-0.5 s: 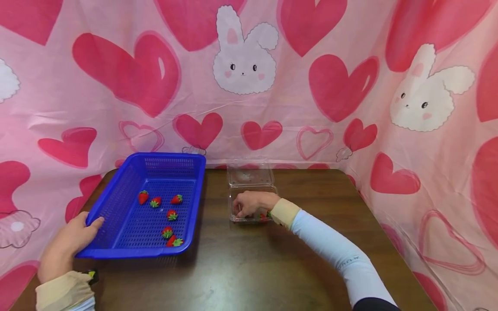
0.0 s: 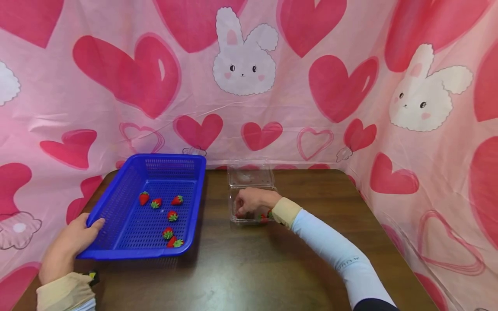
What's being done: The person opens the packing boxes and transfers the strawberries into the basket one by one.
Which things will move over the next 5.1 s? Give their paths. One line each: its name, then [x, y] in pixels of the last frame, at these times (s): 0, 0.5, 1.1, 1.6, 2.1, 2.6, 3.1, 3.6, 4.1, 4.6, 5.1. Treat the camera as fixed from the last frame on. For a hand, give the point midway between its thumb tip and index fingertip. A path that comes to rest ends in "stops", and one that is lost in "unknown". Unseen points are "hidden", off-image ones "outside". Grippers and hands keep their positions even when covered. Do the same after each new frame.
red strawberry with green top: [241, 212] [233, 194] [212, 186] [190, 191] [177, 205] [175, 213] [175, 224] [179, 230] stops
right hand: [238, 214] [231, 198] [210, 188] [189, 194] [176, 209] [174, 220] [175, 226] [172, 225] [170, 213] [207, 189] [241, 190]

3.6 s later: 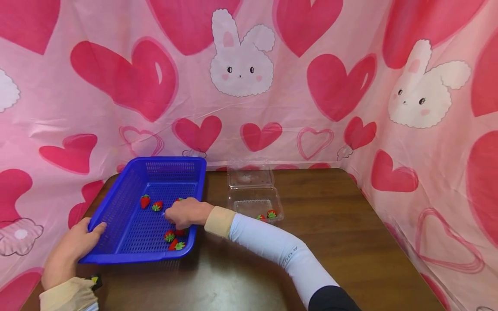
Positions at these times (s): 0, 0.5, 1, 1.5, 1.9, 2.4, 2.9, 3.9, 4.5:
red strawberry with green top: [272, 214] [272, 214] [272, 214] [272, 214] [272, 214] [272, 214] [271, 215] [268, 210] [254, 187]
right hand: [173, 227] [171, 215] [207, 191] [241, 190] [259, 205] [266, 214] [267, 219] [265, 210] [256, 192]

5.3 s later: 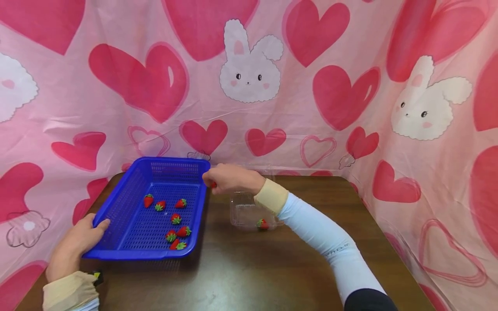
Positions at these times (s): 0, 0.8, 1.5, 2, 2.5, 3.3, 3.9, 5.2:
red strawberry with green top: [213, 184] [172, 200] [158, 218] [159, 226] [162, 234] stops
right hand: [211, 190] [167, 209] [154, 228] [155, 234] [154, 230] [175, 205] [225, 184] [261, 224]

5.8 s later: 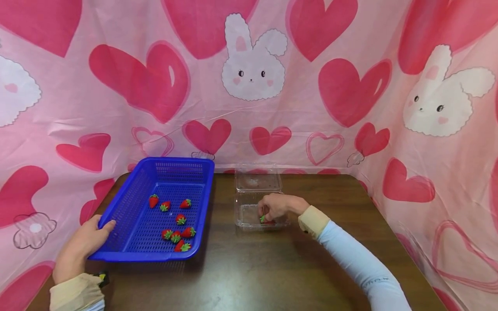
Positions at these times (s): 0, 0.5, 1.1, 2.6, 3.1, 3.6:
red strawberry with green top: [265, 219] [262, 206] [240, 193] [173, 208] [168, 218] [169, 225]
right hand: [264, 221] [260, 208] [237, 195] [168, 212] [163, 222] [168, 224]

